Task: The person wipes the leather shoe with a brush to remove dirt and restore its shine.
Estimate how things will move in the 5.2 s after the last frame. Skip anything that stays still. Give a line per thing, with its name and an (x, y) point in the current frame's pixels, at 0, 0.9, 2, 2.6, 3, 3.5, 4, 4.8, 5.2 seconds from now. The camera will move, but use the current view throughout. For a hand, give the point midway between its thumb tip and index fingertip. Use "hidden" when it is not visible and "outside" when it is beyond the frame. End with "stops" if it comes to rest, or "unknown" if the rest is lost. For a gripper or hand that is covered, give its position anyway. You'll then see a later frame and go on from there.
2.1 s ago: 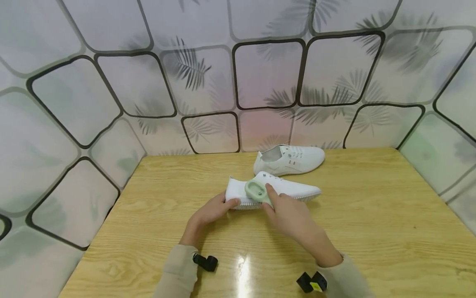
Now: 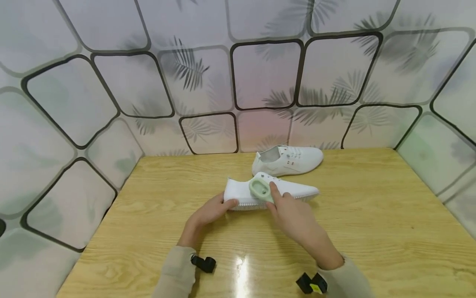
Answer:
white leather shoe: (274, 182) (269, 182) (272, 182) (271, 183) (271, 183) (271, 183) (258, 192) stops
pale green shoe brush: (266, 194) (264, 194) (269, 194) (263, 194) (264, 194) (268, 196) (277, 191) stops
right hand: (267, 195) (267, 195) (269, 194) (267, 194) (268, 193) (271, 194) (278, 191) stops

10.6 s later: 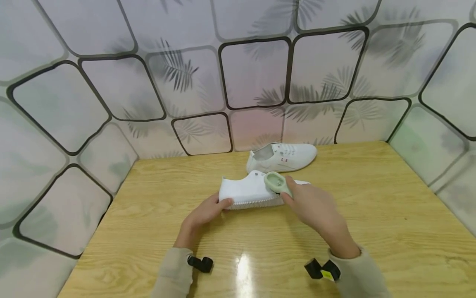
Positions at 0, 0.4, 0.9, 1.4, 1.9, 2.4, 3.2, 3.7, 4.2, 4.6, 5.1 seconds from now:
pale green shoe brush: (282, 187) (284, 186) (280, 188) (274, 196) (288, 189) (292, 185) (292, 185) (291, 183) (288, 185) (289, 186) (286, 188)
right hand: (282, 187) (284, 186) (283, 186) (277, 191) (287, 186) stops

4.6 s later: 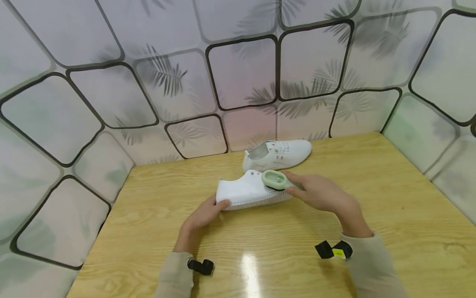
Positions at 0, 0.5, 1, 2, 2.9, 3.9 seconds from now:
pale green shoe brush: (283, 183) (280, 186) (285, 183) (302, 180) (306, 186) hidden
left hand: (231, 197) (230, 198) (230, 198) (230, 198) (229, 210) (230, 205)
right hand: (284, 181) (283, 182) (286, 180) (302, 177) (307, 185) unknown

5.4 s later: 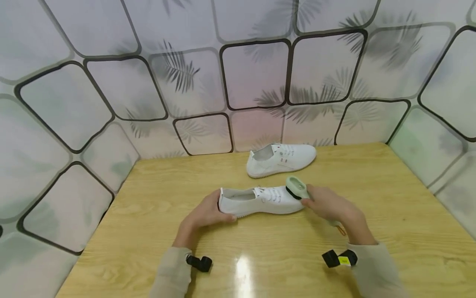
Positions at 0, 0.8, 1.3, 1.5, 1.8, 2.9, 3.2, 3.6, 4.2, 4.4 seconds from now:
pale green shoe brush: (303, 192) (312, 197) (314, 195) (297, 200) (315, 195) (303, 197) (309, 192) (318, 196) (309, 192) (312, 201)
right hand: (302, 199) (309, 208) (311, 206) (305, 211) (313, 208) (312, 209) (311, 204) (314, 205) stops

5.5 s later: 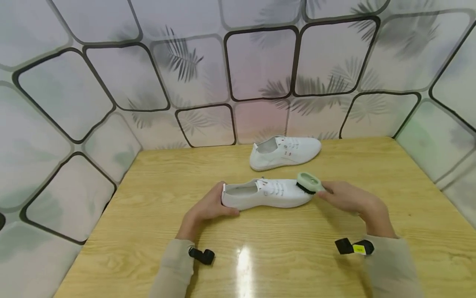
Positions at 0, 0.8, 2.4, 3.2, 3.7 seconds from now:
pale green shoe brush: (317, 186) (307, 192) hidden (306, 195) (309, 194)
right hand: (313, 188) (308, 197) unknown

